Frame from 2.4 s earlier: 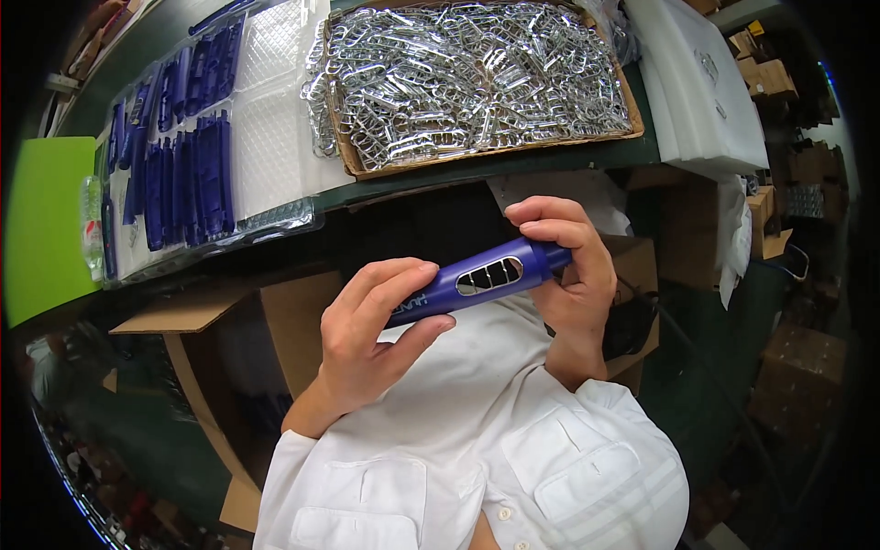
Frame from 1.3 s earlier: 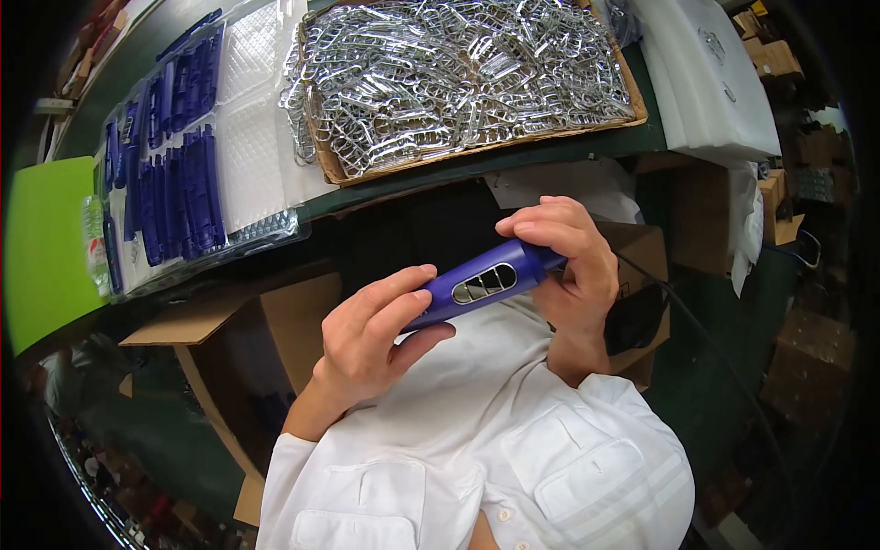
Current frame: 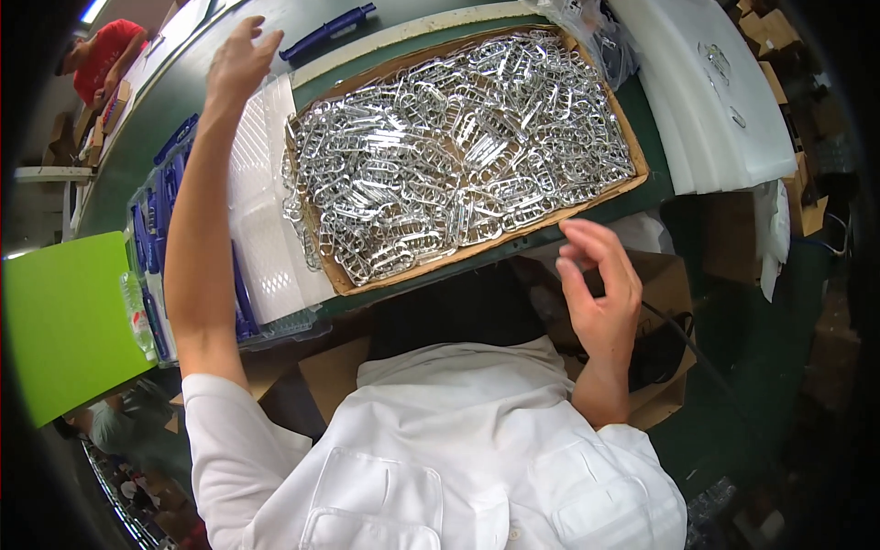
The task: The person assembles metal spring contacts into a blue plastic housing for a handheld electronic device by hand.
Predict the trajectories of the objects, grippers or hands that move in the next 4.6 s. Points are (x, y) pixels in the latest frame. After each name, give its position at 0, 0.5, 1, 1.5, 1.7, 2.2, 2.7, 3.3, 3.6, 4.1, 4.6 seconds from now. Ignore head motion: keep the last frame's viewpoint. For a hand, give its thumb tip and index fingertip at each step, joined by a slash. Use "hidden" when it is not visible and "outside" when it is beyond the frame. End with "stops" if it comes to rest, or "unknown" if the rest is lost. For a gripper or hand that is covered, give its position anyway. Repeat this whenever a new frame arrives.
blue plastic housing shell: hidden hidden hidden hidden hidden (328, 387) (325, 381) (325, 417) (412, 383) (427, 376) (419, 379)
chrome oval metal insert: hidden hidden hidden hidden hidden hidden hidden (428, 296) (404, 385) (411, 389) (412, 383)
left hand: (282, 27)/(261, 18) (253, 431)/(246, 420) (349, 453)/(349, 450) (362, 400)/(354, 396) (363, 399)/(355, 399) (325, 394)/(323, 395) (318, 397)/(315, 390) (310, 432)/(324, 399) (394, 409)/(417, 367) (415, 405)/(429, 369) (412, 401)/(429, 367)
right hand: (561, 263)/(569, 231) (511, 132)/(500, 121) (546, 87)/(551, 72) (548, 83)/(553, 63) (547, 92)/(549, 74) (550, 108)/(555, 83) (547, 142)/(543, 121) (439, 279)/(440, 260) (419, 373)/(413, 367) (430, 375)/(427, 375) (431, 363)/(428, 363)

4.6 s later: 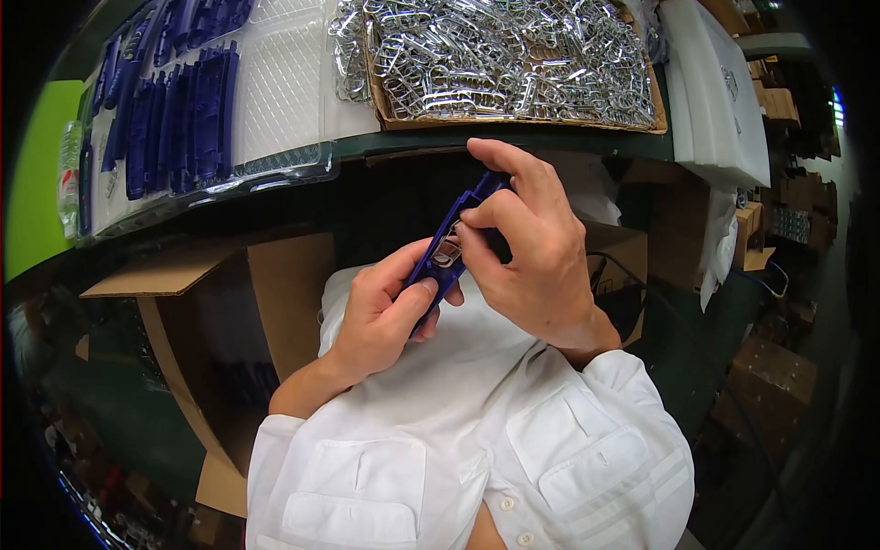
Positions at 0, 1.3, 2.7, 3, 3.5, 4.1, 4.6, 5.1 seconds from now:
blue plastic housing shell: (450, 250) (467, 242) (510, 231) (509, 236) (499, 225) (484, 205) (485, 240) (522, 253)
chrome oval metal insert: (448, 249) (475, 224) (511, 243) (510, 247) (503, 236) (481, 215) (487, 235) (526, 251)
left hand: (427, 285)/(453, 243) (439, 276)/(447, 227) (498, 265)/(495, 235) (497, 263)/(497, 236) (484, 250)/(489, 205) (470, 229)/(481, 220) (483, 249)/(491, 236) (526, 262)/(529, 236)
right hand: (475, 226)/(483, 218) (497, 224)/(509, 185) (542, 257)/(534, 166) (520, 245)/(509, 182) (503, 236)/(504, 182) (500, 228)/(486, 170) (519, 239)/(489, 201) (559, 234)/(515, 208)

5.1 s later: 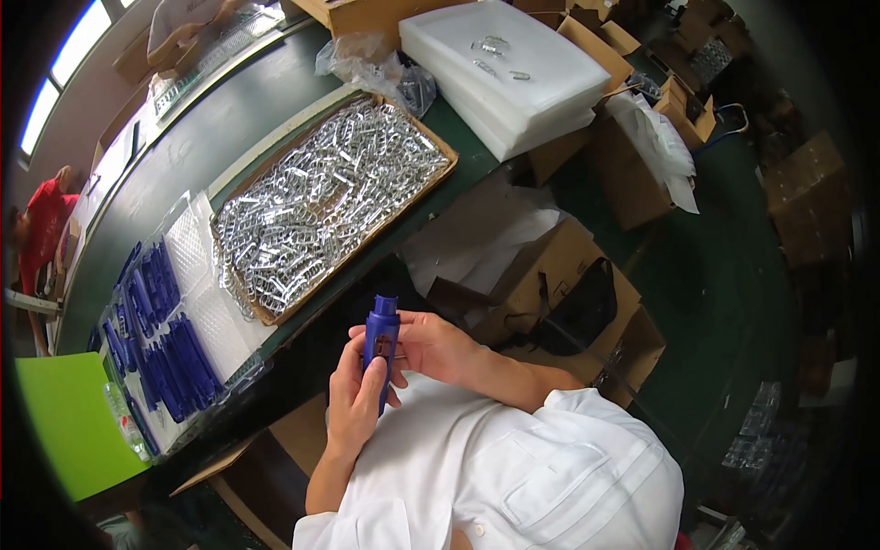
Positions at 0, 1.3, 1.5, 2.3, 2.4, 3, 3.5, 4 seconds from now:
blue plastic housing shell: (380, 352) (332, 343) (323, 354) (342, 354) (343, 355) (338, 351) (344, 349) (347, 347)
chrome oval metal insert: hidden (383, 149) (379, 152) (325, 350) (327, 351) (334, 358) (343, 352) (347, 354)
left hand: (380, 358)/(384, 337) (352, 364)/(311, 325) (317, 361)/(325, 331) (336, 379)/(343, 345) (338, 379)/(345, 347) (339, 370)/(347, 349) (346, 368)/(351, 362) (345, 368)/(353, 368)
right hand: (393, 325)/(361, 328) (390, 156)/(379, 143) (377, 157)/(375, 143) (335, 332)/(329, 324) (336, 332)/(333, 326) (344, 333)/(339, 326) (350, 336)/(341, 309) (351, 341)/(344, 314)

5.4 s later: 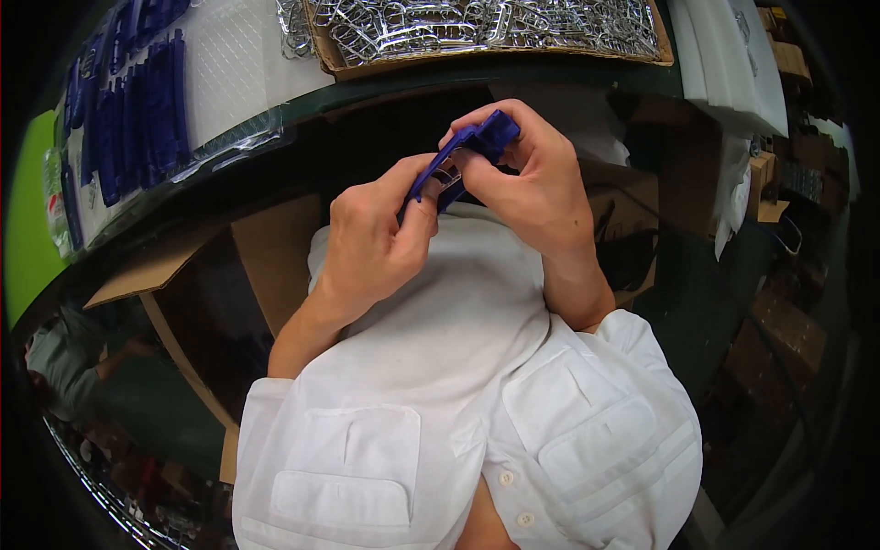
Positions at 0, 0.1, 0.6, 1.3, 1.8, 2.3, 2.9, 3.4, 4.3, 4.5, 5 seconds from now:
blue plastic housing shell: (451, 165) (449, 164) (431, 144) (435, 159) (434, 156) (432, 150) (421, 140) (424, 137) (418, 134) (412, 127) (416, 133)
chrome oval metal insert: (447, 172) (443, 169) (429, 148) (434, 157) (434, 152) (435, 146) (425, 135) (428, 133) (419, 129) (412, 123) (409, 128)
left hand: (426, 194)/(442, 170) (423, 188)/(437, 167) (418, 165)/(426, 165) (413, 197)/(434, 167) (419, 173)/(429, 174) (418, 172)/(425, 168) (408, 161)/(412, 154) (413, 158)/(426, 152) (407, 149)/(416, 150) (403, 148)/(412, 148) (412, 146)/(422, 141)
right hand: (462, 153)/(458, 124) (460, 149)/(457, 122) (442, 128)/(443, 107) (451, 143)/(458, 99) (483, 152)/(509, 124) (470, 147)/(477, 135) (450, 136)/(460, 126) (450, 127)/(481, 80) (424, 116)/(421, 129) (420, 108)/(413, 121) (419, 128)/(403, 128)

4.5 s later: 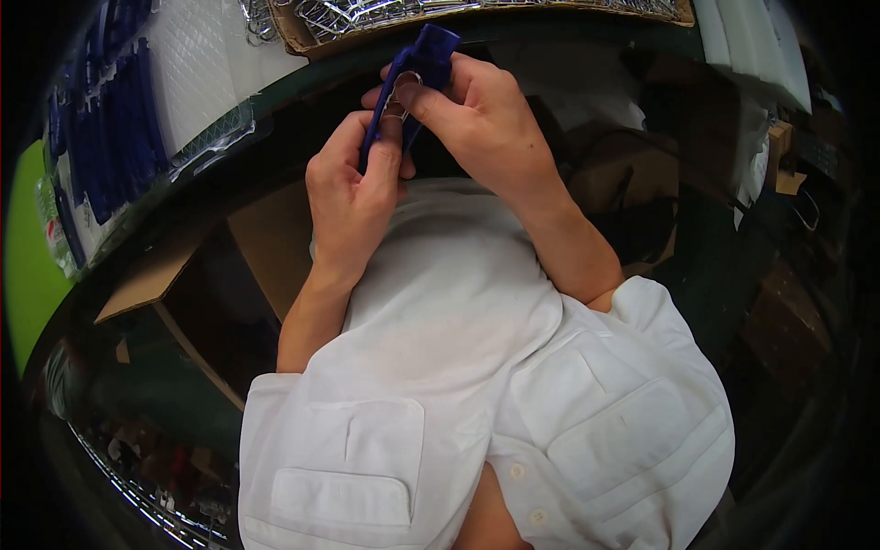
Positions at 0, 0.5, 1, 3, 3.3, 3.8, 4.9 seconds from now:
blue plastic housing shell: (400, 102) (403, 109) (405, 111) (415, 144) (414, 140) (416, 149) (448, 117)
chrome oval metal insert: (400, 98) (396, 105) hidden (412, 136) (407, 131) (410, 137) (470, 91)
left hand: (393, 127)/(404, 125) (401, 124)/(413, 118) (395, 130)/(414, 124) (374, 149)/(430, 141) (400, 184)/(369, 108) (405, 193)/(364, 118) (379, 203)/(349, 129)
right hand: (405, 81)/(400, 96) (406, 104)/(389, 104) (415, 104)/(386, 101) (422, 96)/(407, 86) (459, 137)/(416, 57) (464, 133)/(415, 66) (534, 105)/(483, 10)

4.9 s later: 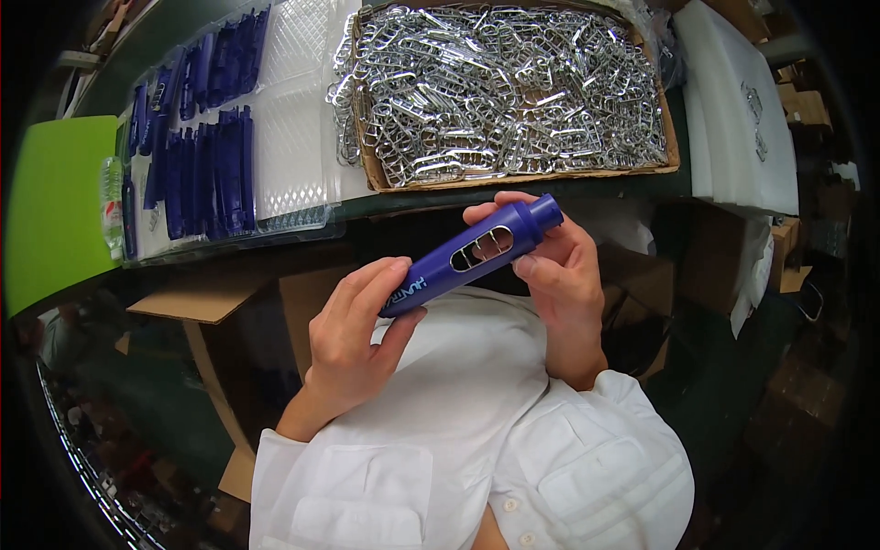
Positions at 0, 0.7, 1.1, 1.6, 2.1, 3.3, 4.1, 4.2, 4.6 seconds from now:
blue plastic housing shell: (467, 256) (475, 254) (476, 257) (450, 251) outside outside hidden hidden hidden
chrome oval metal insert: (481, 249) (495, 248) (498, 251) (477, 225) outside hidden hidden hidden hidden
blue plastic housing shell: hidden hidden hidden hidden hidden hidden (310, 388) (308, 387) (283, 409)
left hand: (412, 306)/(406, 262) (403, 296)/(407, 253) (405, 288)/(406, 247) (376, 280)/(369, 232) outside (286, 381)/(287, 379) (307, 386)/(308, 381) (298, 389)/(301, 382) (272, 407)/(275, 403)
right hand: (516, 264)/(498, 192) (525, 268)/(518, 198) (523, 275)/(519, 203) (516, 277)/(503, 199) (513, 265)/(505, 204) (551, 84)/(555, 63) (583, 73)/(583, 64) (584, 71)/(579, 59) (539, 113)/(553, 104)

